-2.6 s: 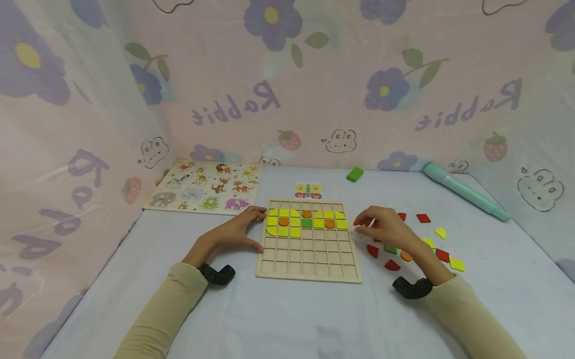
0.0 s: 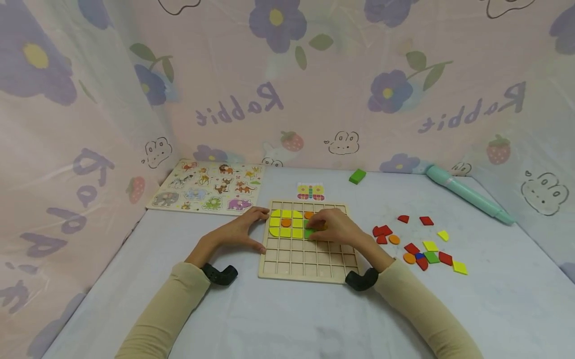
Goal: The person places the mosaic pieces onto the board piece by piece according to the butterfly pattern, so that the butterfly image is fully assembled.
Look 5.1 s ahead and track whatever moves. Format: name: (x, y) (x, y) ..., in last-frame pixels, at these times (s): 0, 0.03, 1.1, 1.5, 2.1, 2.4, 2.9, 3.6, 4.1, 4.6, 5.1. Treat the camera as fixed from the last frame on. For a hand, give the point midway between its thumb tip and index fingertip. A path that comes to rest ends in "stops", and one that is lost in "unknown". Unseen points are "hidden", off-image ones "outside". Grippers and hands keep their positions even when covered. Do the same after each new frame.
yellow square tile: (430, 246) (430, 246) (430, 246) (430, 246) (431, 245) (430, 243) (366, 230) (321, 235) stops
right hand: (311, 234) (312, 234) (416, 238) (435, 241) (435, 246) (433, 244) (369, 233) (324, 237) (343, 232) (437, 248) (460, 265)

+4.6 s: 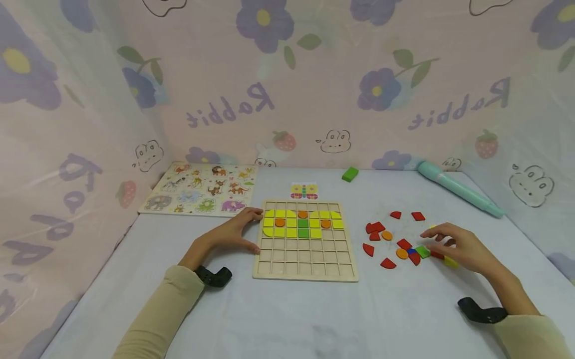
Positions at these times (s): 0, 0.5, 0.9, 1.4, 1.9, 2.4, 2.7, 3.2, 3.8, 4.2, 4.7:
yellow square tile: (451, 262) (451, 260) (452, 258) (409, 236) (338, 232) (327, 233) stops
yellow quarter-circle tile: (435, 230) (435, 230) (435, 230) (435, 230) (435, 230) (435, 230) (435, 230) (435, 230) (435, 229) (432, 229) (377, 225)
right hand: (428, 243) (451, 259) (453, 261) (411, 239) (338, 235) (326, 235) (328, 235) (387, 220) (435, 230) (433, 230) (379, 229)

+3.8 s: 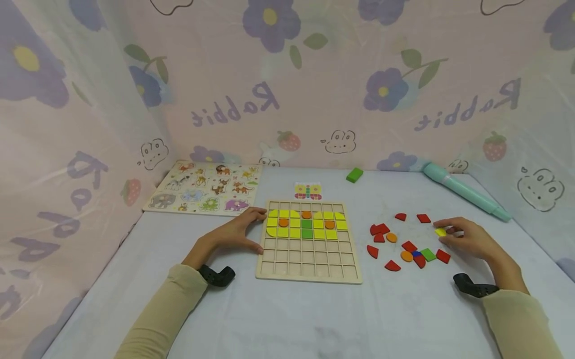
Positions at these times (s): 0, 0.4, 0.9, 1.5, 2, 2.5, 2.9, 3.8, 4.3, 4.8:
yellow quarter-circle tile: (440, 232) (438, 231) (381, 227) (344, 234) stops
red quarter-circle tile: (401, 216) (401, 216) (401, 216) (401, 216) (401, 216) (401, 216) (401, 216) (399, 216) (334, 218) (274, 241)
right hand: (440, 233) (439, 233) (383, 231) (344, 238) (342, 237) (346, 236) (351, 230) (402, 219) (336, 221) (274, 243)

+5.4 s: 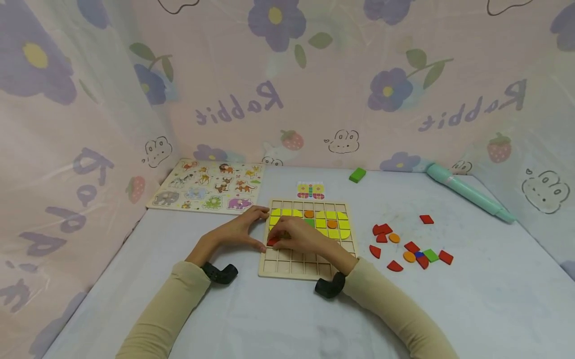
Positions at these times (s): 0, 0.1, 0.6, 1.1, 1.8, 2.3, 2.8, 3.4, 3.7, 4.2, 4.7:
red square tile: (427, 219) (427, 219) (427, 219) (427, 219) hidden hidden (426, 218) (367, 215) (316, 227) (288, 239) (285, 242)
right hand: (272, 245) (272, 245) (271, 244) (299, 229) (401, 214) (428, 214) (429, 219) (367, 218) (316, 231) (286, 242) (284, 244)

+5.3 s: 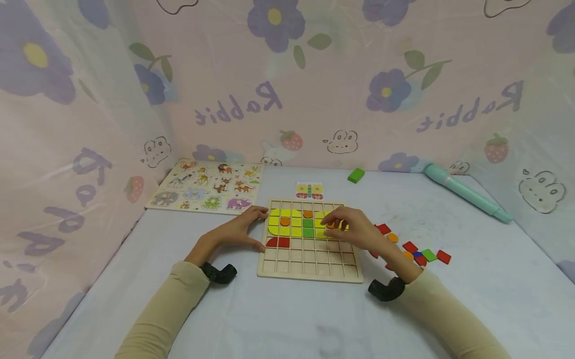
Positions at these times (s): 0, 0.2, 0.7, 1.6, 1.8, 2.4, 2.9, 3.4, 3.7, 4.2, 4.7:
red square tile: (384, 228) (384, 228) (384, 228) (384, 228) (386, 223) (309, 237) (296, 243) stops
right hand: (327, 231) (356, 229) (385, 227) (386, 231) (386, 225) (311, 239) (297, 245) (300, 243) (332, 232) (400, 235) (431, 249)

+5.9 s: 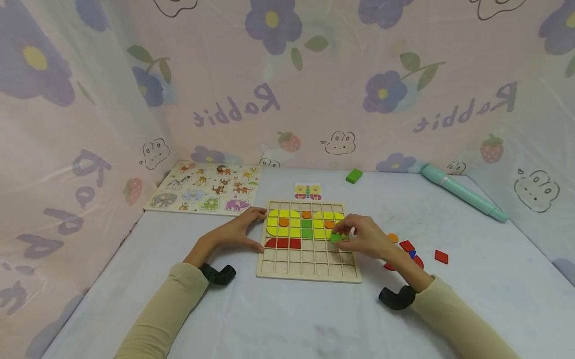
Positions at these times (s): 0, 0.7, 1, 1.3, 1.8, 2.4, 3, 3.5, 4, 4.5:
green square tile: (337, 237) (307, 243) stops
red square tile: (407, 246) (407, 246) (407, 246) (407, 246) (407, 246) (407, 246) (407, 246) (406, 245) (409, 243) (370, 233)
right hand: (338, 242) (307, 245) (307, 246) (315, 239) (372, 228) (381, 239) (396, 234) (408, 245) (411, 248) (370, 236)

